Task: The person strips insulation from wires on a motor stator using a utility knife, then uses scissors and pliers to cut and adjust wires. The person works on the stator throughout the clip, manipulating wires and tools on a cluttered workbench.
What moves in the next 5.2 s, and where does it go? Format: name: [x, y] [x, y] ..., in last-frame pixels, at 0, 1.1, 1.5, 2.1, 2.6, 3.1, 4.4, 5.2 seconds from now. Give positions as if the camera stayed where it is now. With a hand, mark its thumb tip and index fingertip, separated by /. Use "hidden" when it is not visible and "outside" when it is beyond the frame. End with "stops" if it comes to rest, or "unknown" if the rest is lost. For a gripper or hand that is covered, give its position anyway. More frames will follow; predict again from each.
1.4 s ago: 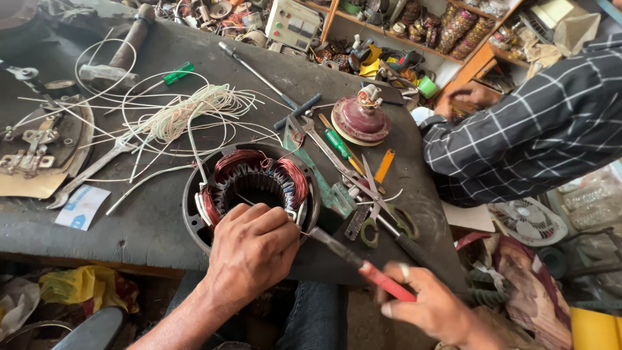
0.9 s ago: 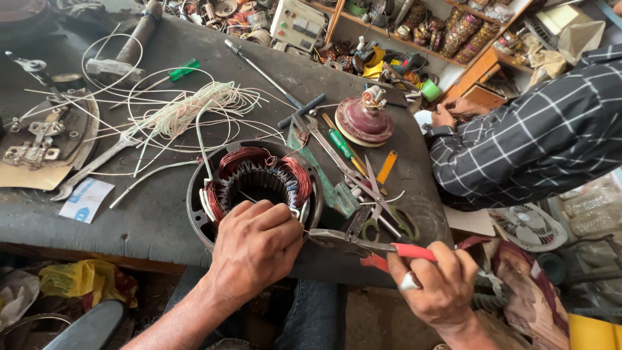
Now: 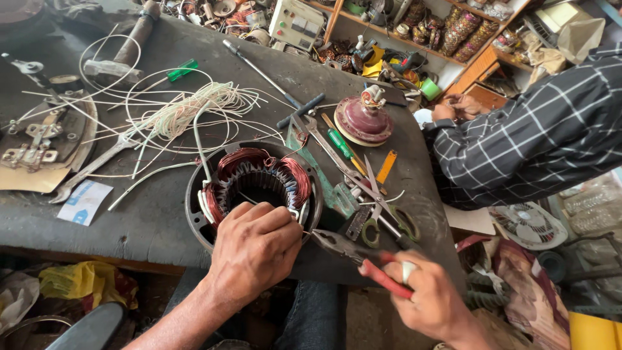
red-handled pliers: [366, 261] [373, 251] [368, 266] [361, 268] [375, 248] [361, 266] [313, 276] [314, 274]
left hand: [301, 235]/[291, 238] [300, 233]/[289, 239] [301, 235]/[291, 241] [299, 234]/[290, 241] [300, 238]/[290, 240] [298, 235]/[287, 242] [303, 235]/[304, 226] [303, 236]/[305, 225]
right hand: [384, 289]/[380, 276] [394, 266]/[385, 260] [386, 292]/[383, 281] [386, 291]/[379, 281] [391, 260]/[395, 262] [382, 288]/[383, 283] [304, 307]/[307, 279] [298, 301]/[310, 299]

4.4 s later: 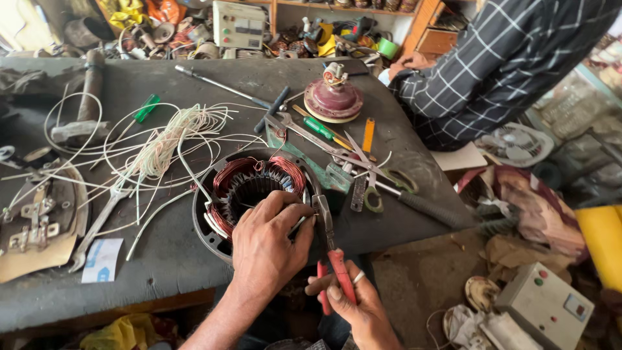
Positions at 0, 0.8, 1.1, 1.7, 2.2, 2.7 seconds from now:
red-handled pliers: [332, 255] [333, 253] [331, 252] [353, 237] [403, 192] [375, 210]
right hand: [333, 284]/[327, 259] [326, 281]/[337, 276] [317, 283]/[334, 253] [349, 256]/[379, 229] [396, 223]/[407, 208] [392, 211]/[393, 215]

